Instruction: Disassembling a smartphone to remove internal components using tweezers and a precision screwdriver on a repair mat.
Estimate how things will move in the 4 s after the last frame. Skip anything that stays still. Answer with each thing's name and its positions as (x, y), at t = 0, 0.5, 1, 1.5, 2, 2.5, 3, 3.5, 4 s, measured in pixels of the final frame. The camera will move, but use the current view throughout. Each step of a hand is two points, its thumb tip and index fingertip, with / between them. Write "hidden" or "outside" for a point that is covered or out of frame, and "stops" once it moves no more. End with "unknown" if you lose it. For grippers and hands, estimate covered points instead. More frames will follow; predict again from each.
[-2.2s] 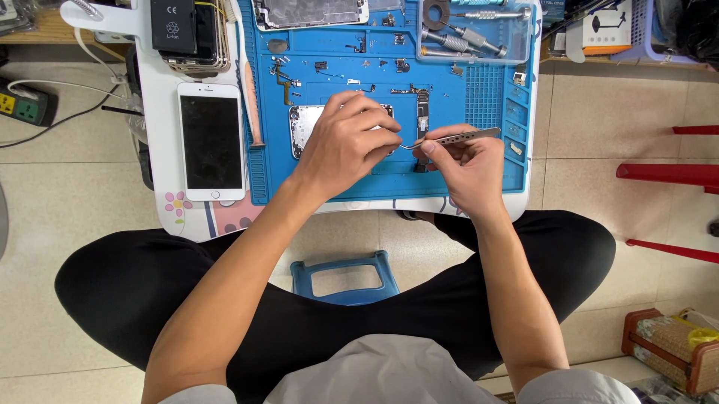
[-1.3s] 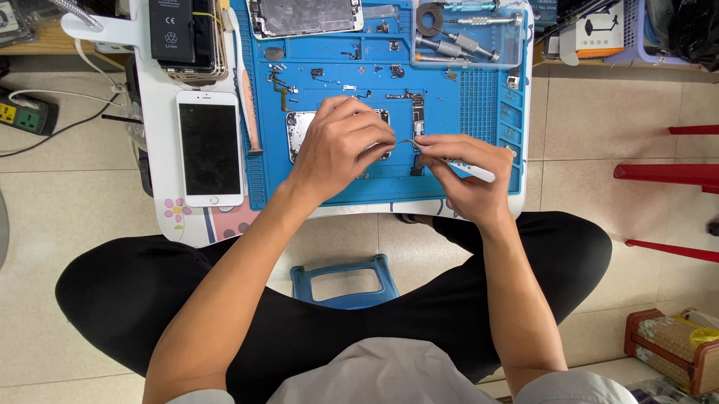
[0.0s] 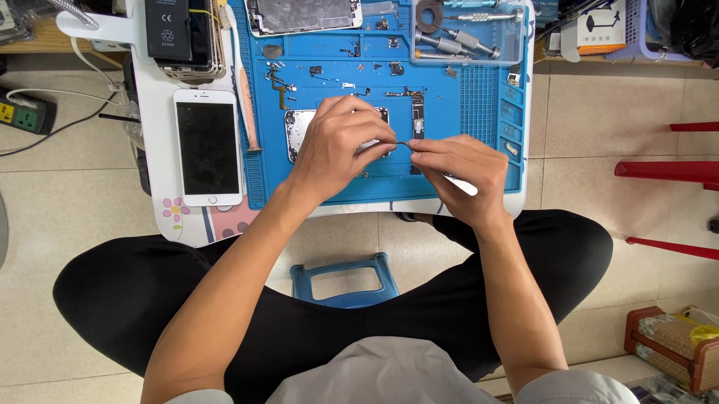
metal tweezers: (445, 174) (444, 158) (449, 147) (445, 141) (421, 135) (416, 133) (430, 130) (470, 127) (470, 129)
left hand: (391, 141)/(393, 142) (391, 141)/(394, 140) (391, 137)/(391, 142) (389, 142)/(389, 142) (372, 152)/(374, 131) (373, 152)/(375, 131) (372, 149)/(375, 125) (375, 153)/(375, 135) (376, 150)/(373, 144)
right hand: (415, 157)/(405, 161) (414, 147)/(413, 150) (417, 144)/(420, 138) (417, 142)/(419, 134) (403, 129)/(400, 126) (402, 129)/(399, 127) (408, 126)/(406, 125) (441, 113)/(443, 108) (439, 117)/(443, 111)

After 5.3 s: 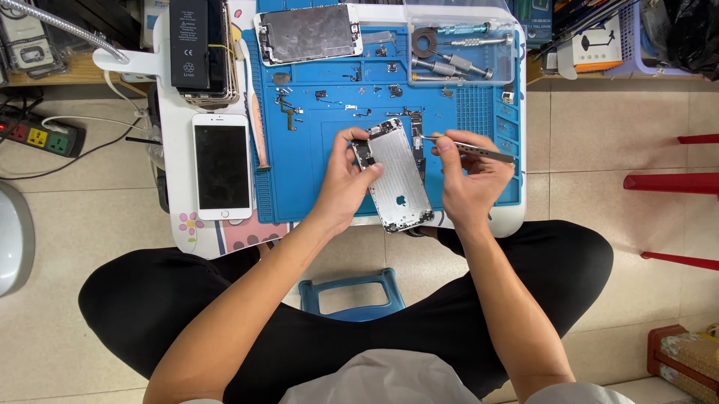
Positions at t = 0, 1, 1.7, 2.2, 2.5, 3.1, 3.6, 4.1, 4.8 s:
metal tweezers: (469, 148) (419, 177) (411, 180) (410, 180) (411, 180) (410, 179) (409, 178) (409, 178) (488, 146)
left hand: (380, 167)/(367, 136) (384, 180)/(370, 150) (387, 183)/(375, 156) (387, 183)/(374, 157) (387, 185)/(374, 158) (388, 184)/(374, 157) (387, 185)/(374, 157) (387, 184)/(375, 157) (374, 166)/(362, 131)
right hand: (438, 135)/(443, 133) (389, 166)/(392, 166) (386, 166)/(387, 168) (387, 167)/(386, 168) (386, 167)/(387, 168) (384, 166)/(384, 169) (384, 167)/(384, 169) (384, 167)/(383, 169) (485, 132)/(468, 116)

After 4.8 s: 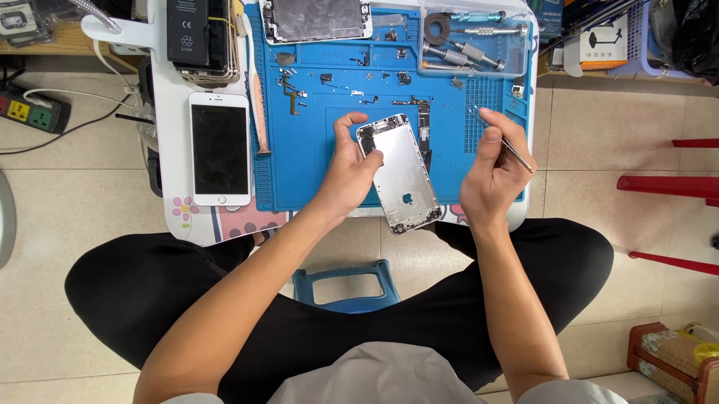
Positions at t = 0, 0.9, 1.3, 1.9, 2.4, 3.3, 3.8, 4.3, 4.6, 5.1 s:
metal tweezers: (503, 140) (445, 156) (449, 146) (488, 134) (490, 142) (484, 158) stops
silver phone rear housing: (399, 173) (373, 163) (361, 153) (336, 145) stops
silver precision screwdriver: (475, 54) (475, 54) (475, 54) (475, 54) (475, 54) (479, 53) (482, 38) (455, 113) (424, 135) (410, 123)
left hand: (380, 156)/(369, 119) (393, 189)/(370, 116) (374, 177)/(358, 115) (341, 172)/(354, 113) (338, 173)/(357, 117) (343, 170)/(365, 121) (341, 171)/(364, 118) (363, 193)/(371, 163) (369, 199)/(375, 164) (378, 194)/(377, 157)
right hand: (501, 125)/(484, 108) (413, 144)/(422, 140) (411, 148)/(437, 115) (500, 120)/(501, 93) (493, 153)/(491, 138) (483, 57)/(487, 43) (502, 42)/(504, 35) (441, 110)/(435, 104) (415, 134)/(407, 122) (399, 142)/(405, 121)

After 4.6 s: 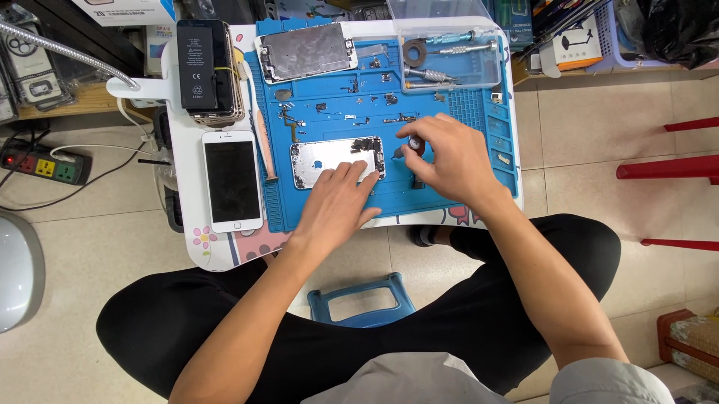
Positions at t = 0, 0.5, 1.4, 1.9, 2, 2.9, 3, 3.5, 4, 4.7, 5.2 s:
silver precision screwdriver: (415, 145) (402, 136) (403, 133) (394, 138) (392, 139) (389, 140) stops
left hand: (374, 210)/(376, 177) (382, 204)/(377, 171) (387, 200)/(379, 165) stops
right hand: (408, 146)/(399, 136) (395, 155)/(398, 135) (399, 145)/(420, 108) (392, 152)/(404, 119) (391, 153)/(402, 120) (390, 153)/(397, 124) (389, 154)/(395, 125) (394, 146)/(390, 123) (389, 147)/(387, 125) (393, 142)/(388, 126) (394, 139)/(390, 123)

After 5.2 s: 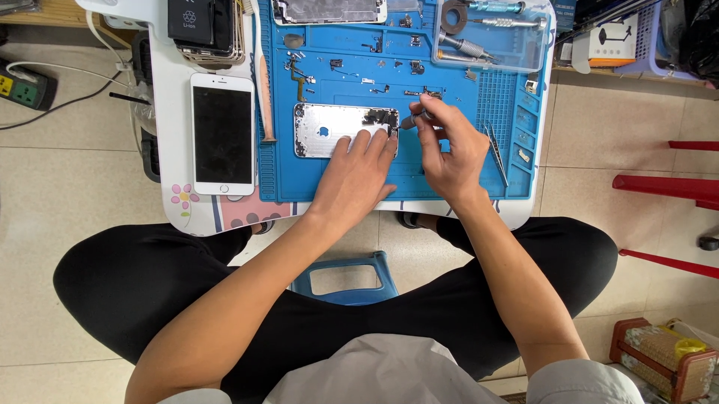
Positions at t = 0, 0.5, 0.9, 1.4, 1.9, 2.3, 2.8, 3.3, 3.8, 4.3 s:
right hand: (419, 117)/(420, 98) (420, 117)/(419, 97) (419, 116)/(419, 98) (416, 118)/(416, 100) (410, 120)/(422, 100) (413, 119)/(404, 104) (413, 115)/(408, 100) (409, 116)/(410, 103) (409, 116)/(407, 106) (405, 118)/(404, 109)

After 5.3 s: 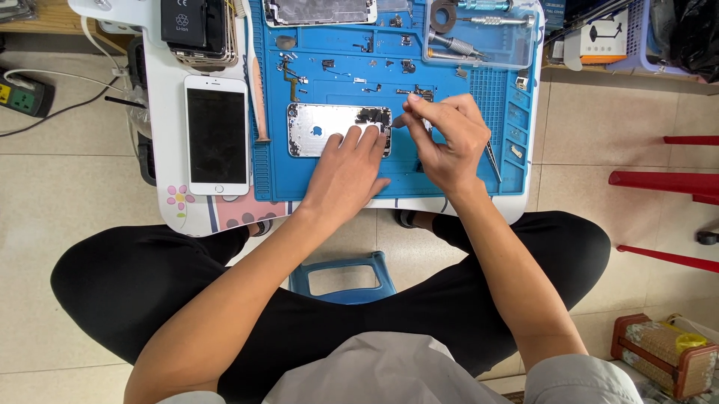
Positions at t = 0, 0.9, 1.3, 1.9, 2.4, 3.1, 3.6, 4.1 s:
silver precision screwdriver: (402, 119) (513, 30) (499, 31) (485, 36) stops
small black phone component: hidden hidden hidden hidden hidden (371, 115) (390, 109) (390, 112)
left hand: (385, 181)/(381, 140) (384, 172)/(384, 132) (384, 175)/(379, 133) (384, 168)/(373, 141) (367, 143)/(368, 123) (359, 146)/(363, 138) (380, 118)/(386, 114) (383, 112)/(391, 104)
right hand: (404, 107)/(404, 97) (540, 38)/(546, 38) (519, 42)/(524, 43) (504, 50)/(501, 40) (450, 59)/(448, 57) (383, 115)/(380, 114) (398, 101)/(389, 108) (397, 111)/(388, 117)

